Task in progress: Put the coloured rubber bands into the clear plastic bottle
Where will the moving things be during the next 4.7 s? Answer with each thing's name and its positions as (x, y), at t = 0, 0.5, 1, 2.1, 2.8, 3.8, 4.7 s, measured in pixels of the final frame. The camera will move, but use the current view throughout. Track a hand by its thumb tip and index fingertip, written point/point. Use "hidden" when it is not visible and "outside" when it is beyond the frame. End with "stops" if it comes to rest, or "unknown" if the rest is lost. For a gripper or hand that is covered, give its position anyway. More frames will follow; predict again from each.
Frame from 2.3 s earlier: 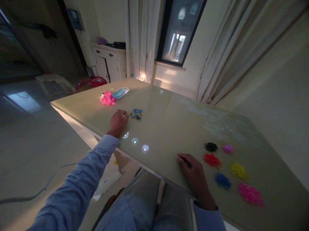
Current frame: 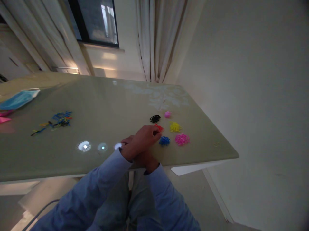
blue rubber band: hidden hidden hidden (69, 120) (107, 137) (133, 137) hidden
left hand: (161, 133)/(160, 138) (99, 140)/(98, 148) (97, 146)/(98, 152) (96, 146)/(97, 151) (95, 144)/(97, 146) (77, 120)/(77, 122) (118, 140)/(119, 140)
right hand: (125, 148)/(117, 143) (125, 144)/(122, 144) (93, 124)/(93, 119) (73, 119)/(73, 122) (108, 139)/(111, 140) (135, 141)/(137, 140) (172, 144)/(171, 144)

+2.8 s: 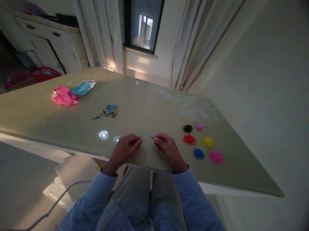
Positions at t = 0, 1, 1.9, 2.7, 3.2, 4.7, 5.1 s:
blue rubber band: (152, 137) (179, 143) hidden hidden hidden hidden hidden
left hand: (141, 140)/(140, 142) (123, 114)/(121, 115) (157, 141)/(155, 140) (158, 140)/(156, 140) (117, 117)/(115, 111) (112, 116)/(113, 116) (113, 117)/(113, 116)
right hand: (154, 138)/(154, 140) (183, 147)/(181, 147) (210, 159)/(207, 159) (173, 150)/(169, 147) (167, 147)/(165, 147) stops

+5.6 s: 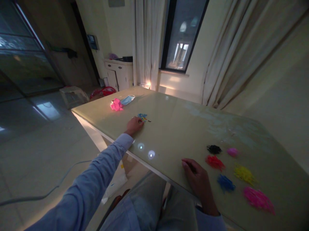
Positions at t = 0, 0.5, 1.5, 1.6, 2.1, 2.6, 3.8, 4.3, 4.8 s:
black rubber band: hidden hidden hidden (141, 120) (184, 153) (200, 159) (212, 144) hidden hidden
left hand: (143, 122)/(141, 122) (142, 122)/(142, 123) (140, 119)/(141, 120) (141, 121)/(142, 122) (184, 152)/(183, 154) (202, 157)/(200, 161) (210, 144)/(213, 144) (182, 142)/(183, 143) (158, 141)/(160, 142)
right hand: (184, 162)/(182, 161) (184, 163)/(181, 162) (184, 162)/(181, 162) (184, 163)/(181, 162) (184, 162)/(180, 162) (187, 164)/(184, 167) (185, 163)/(180, 159) (186, 163)/(182, 161) (168, 144)/(167, 143)

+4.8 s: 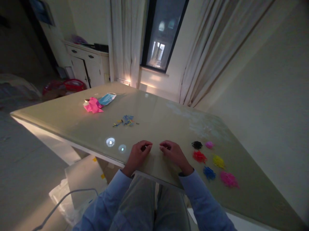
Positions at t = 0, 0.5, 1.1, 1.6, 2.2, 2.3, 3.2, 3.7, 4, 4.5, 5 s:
black rubber band: (138, 123) (137, 124) (147, 124) (189, 146) (206, 162) (212, 162) (199, 143) hidden hidden hidden hidden
left hand: (150, 145)/(152, 145) (150, 144)/(152, 143) (149, 143)/(151, 143) (149, 144)/(148, 143) (149, 146)/(147, 144) (150, 148)/(148, 147) (150, 148)/(148, 147) (150, 148)/(149, 147) (149, 144)/(149, 144) (124, 121)/(123, 115) (121, 121)/(122, 121)
right hand: (161, 146)/(159, 146) (138, 125)/(138, 124) (147, 125)/(147, 128) (190, 149)/(186, 146) (207, 167)/(201, 164) (213, 166)/(208, 162) (199, 144)/(199, 143) (191, 150)/(187, 150) (172, 156)/(170, 155) stops

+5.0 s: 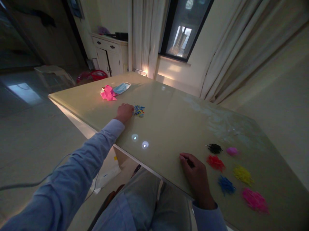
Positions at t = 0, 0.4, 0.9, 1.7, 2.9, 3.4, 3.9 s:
yellow rubber band: hidden hidden hidden hidden (207, 164) (247, 181) hidden
left hand: (131, 111)/(133, 111) (131, 110)/(133, 110) (133, 111)/(134, 111) (133, 110)/(135, 110) (211, 171)/(207, 160) (250, 183)/(246, 182) (253, 204)/(247, 199)

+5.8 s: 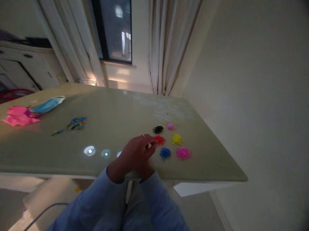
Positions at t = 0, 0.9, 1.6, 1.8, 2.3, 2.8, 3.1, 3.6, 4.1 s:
black rubber band: hidden hidden hidden hidden hidden hidden (82, 128) (93, 130) (122, 136)
left hand: (154, 144)/(157, 145) (103, 150)/(107, 152) (105, 153)/(110, 151) (105, 152)/(109, 153) (105, 152)/(109, 151) (104, 151)/(109, 150) stops

